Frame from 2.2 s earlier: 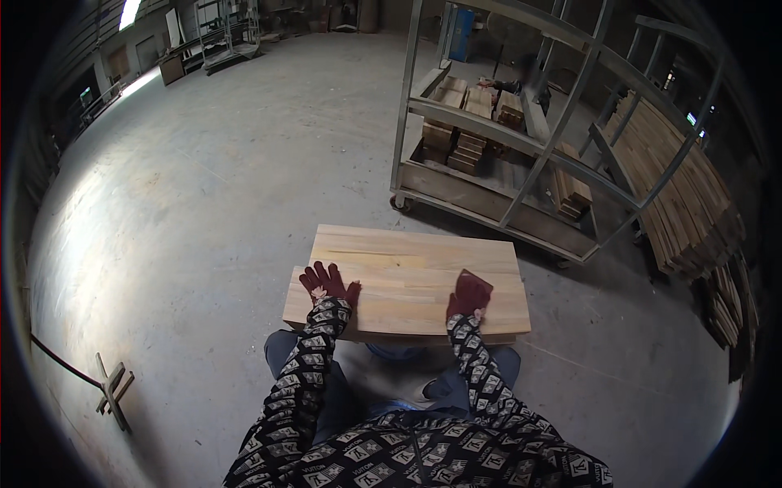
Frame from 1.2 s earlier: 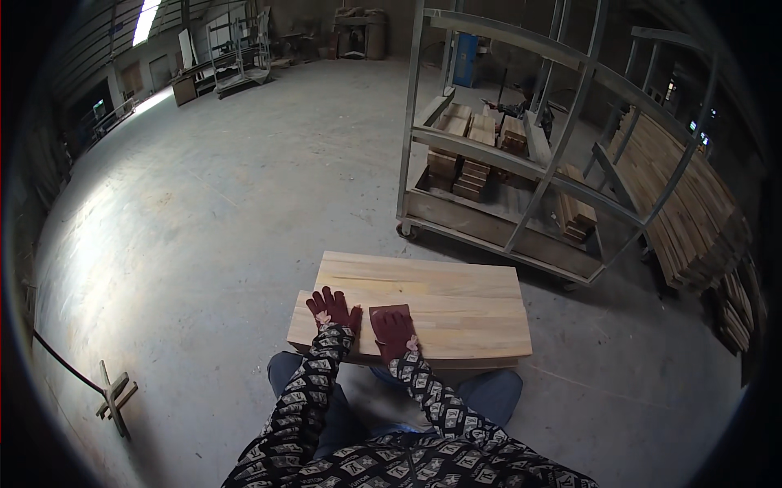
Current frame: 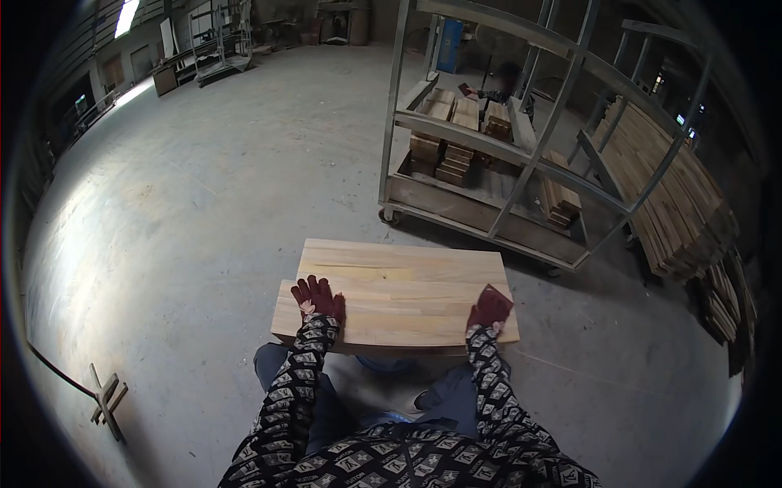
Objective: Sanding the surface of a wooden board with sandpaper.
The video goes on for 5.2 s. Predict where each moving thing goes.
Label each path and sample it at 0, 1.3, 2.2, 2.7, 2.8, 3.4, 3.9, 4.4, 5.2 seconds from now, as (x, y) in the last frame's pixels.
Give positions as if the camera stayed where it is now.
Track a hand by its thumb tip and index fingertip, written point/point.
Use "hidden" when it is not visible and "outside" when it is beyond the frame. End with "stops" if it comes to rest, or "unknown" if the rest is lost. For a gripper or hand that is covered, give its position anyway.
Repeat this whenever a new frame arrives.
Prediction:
reddish-brown sandpaper sheet: (495, 301) (463, 319) (468, 314) (385, 318) (461, 313) (364, 315) (423, 300) (487, 301) (492, 301)
right hand: (463, 311)/(474, 295) (444, 336)/(446, 314) (447, 328)/(455, 305) (379, 345)/(377, 319) (442, 331)/(448, 307) (364, 334)/(360, 308) (405, 318)/(412, 298) (462, 315)/(470, 293) (467, 310)/(475, 295)

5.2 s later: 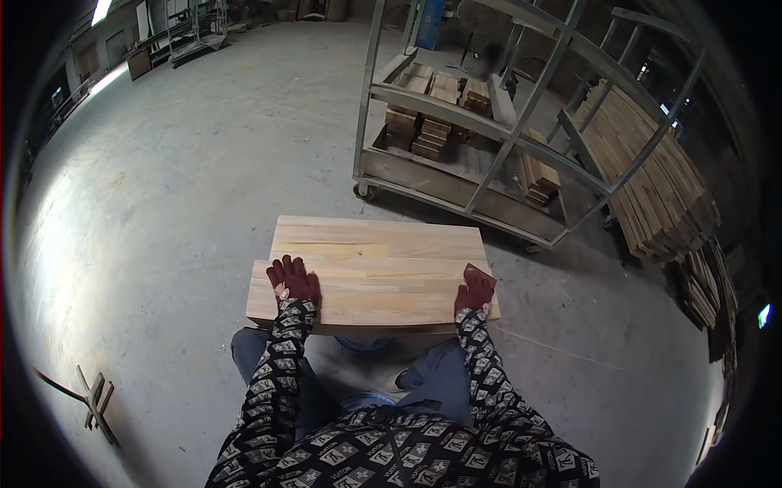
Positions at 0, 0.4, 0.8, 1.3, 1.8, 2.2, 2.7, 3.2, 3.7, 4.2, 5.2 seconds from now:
reddish-brown sandpaper sheet: (480, 279) (352, 291) (475, 277) (418, 298) (350, 296) (464, 293) (352, 302) (429, 290) (470, 290) (357, 293) (489, 274)
right hand: (455, 288)/(464, 273) (348, 317)/(344, 292) (452, 283)/(462, 269) (402, 321)/(404, 296) (343, 315)/(345, 294) (436, 308)/(442, 285) (349, 330)/(345, 303) (410, 309)/(420, 289) (448, 306)/(453, 286) (356, 314)/(350, 293) (475, 281)/(475, 264)

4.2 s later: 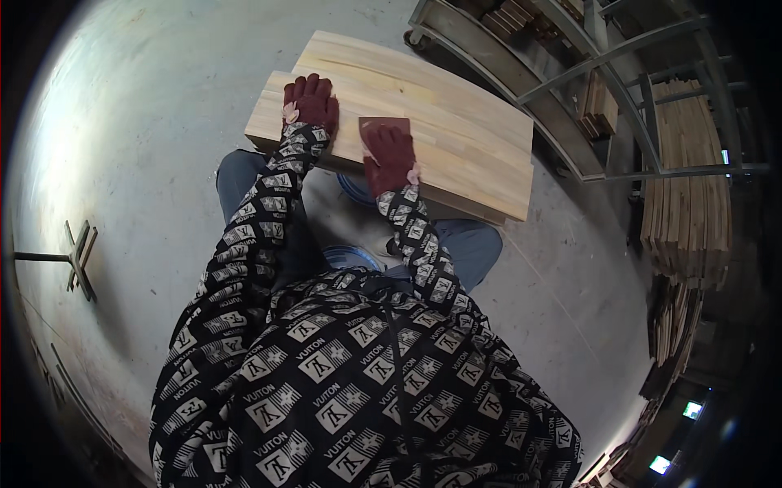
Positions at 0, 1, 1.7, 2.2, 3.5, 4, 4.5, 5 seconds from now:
reddish-brown sandpaper sheet: (385, 134) (529, 174) (519, 192) (384, 147) (407, 147) (518, 190) (434, 153) (429, 143)
right hand: (375, 158)/(377, 131) (511, 173)/(519, 156) (498, 201)/(510, 182) (372, 177)/(375, 146) (395, 175)/(402, 150) (496, 195)/(508, 181) (410, 178)/(418, 151) (404, 166)/(414, 144)

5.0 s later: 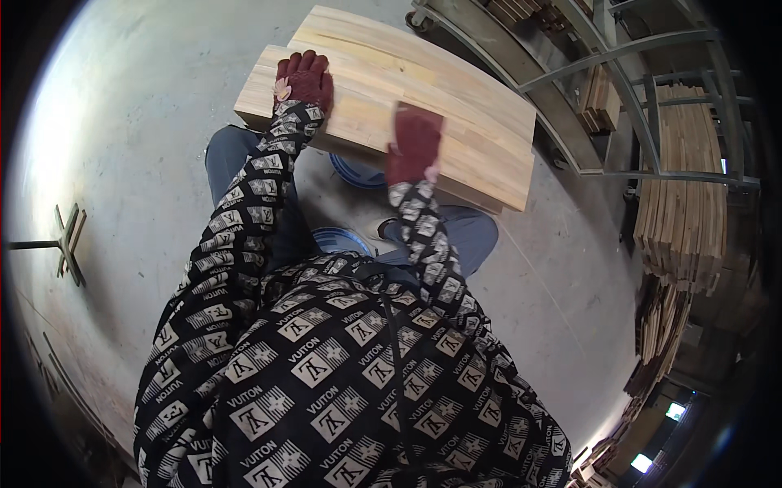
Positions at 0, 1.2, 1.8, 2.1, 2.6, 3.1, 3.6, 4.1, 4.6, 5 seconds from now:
reddish-brown sandpaper sheet: (419, 123) (513, 150) (442, 114) (500, 136) (439, 119) (373, 109) (504, 143) (498, 133) (370, 128) (518, 180)
left hand: (327, 74)/(324, 64) (332, 75)/(315, 46) (338, 76)/(317, 43) (337, 75)/(319, 42) (258, 56)/(275, 58) (260, 58)/(272, 67) (337, 89)/(329, 68) (335, 88)/(329, 69) (322, 91)/(317, 71) (314, 81)/(307, 67)
right hand: (393, 147)/(404, 124) (496, 154)/(505, 136) (420, 134)/(425, 110) (468, 140)/(480, 122) (421, 143)/(427, 118) (359, 136)/(365, 106) (468, 139)/(484, 121) (481, 143)/(491, 126) (364, 151)/(371, 120) (490, 172)/(508, 160)

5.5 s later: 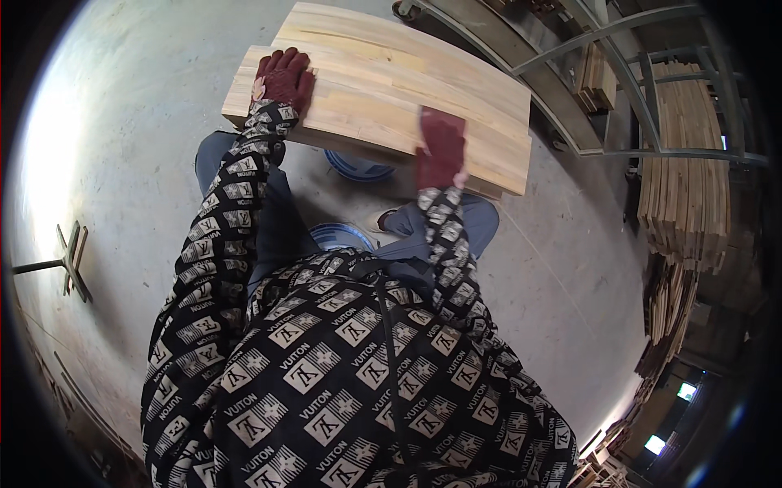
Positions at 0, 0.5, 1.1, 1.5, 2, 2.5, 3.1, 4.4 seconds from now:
reddish-brown sandpaper sheet: (442, 127) (403, 113) (503, 149) (414, 127) (400, 119) (518, 163) (453, 132) (352, 101)
right hand: (410, 150)/(428, 124) (376, 138)/(387, 112) (475, 146)/(488, 133) (390, 154)/(398, 126) (377, 147)/(391, 121) (493, 162)/(506, 147) (439, 154)/(451, 131) (343, 126)/(350, 97)

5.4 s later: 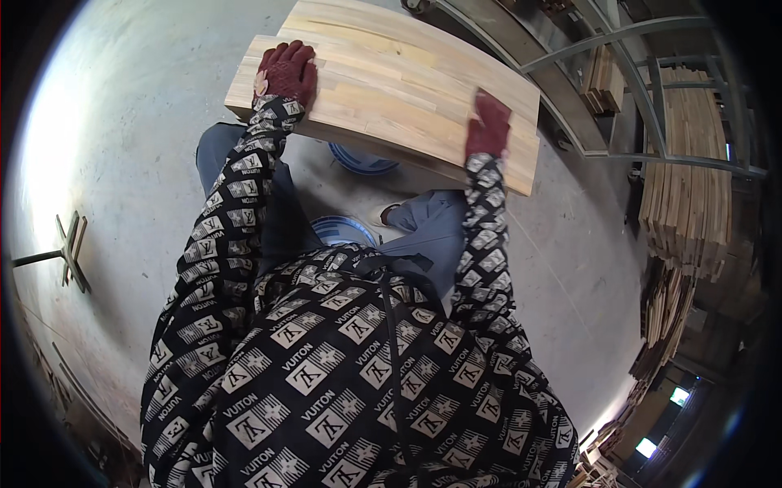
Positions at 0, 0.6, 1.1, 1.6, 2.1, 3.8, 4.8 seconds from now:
reddish-brown sandpaper sheet: (492, 107) (402, 103) (455, 100) (521, 164) (403, 122) (483, 142) (507, 140)
right hand: (470, 117)/(474, 98) (386, 130)/(391, 99) (422, 124)/(443, 100) (498, 168)/(511, 151) (389, 153)/(396, 116) (473, 165)/(473, 143) (477, 145)/(495, 130)

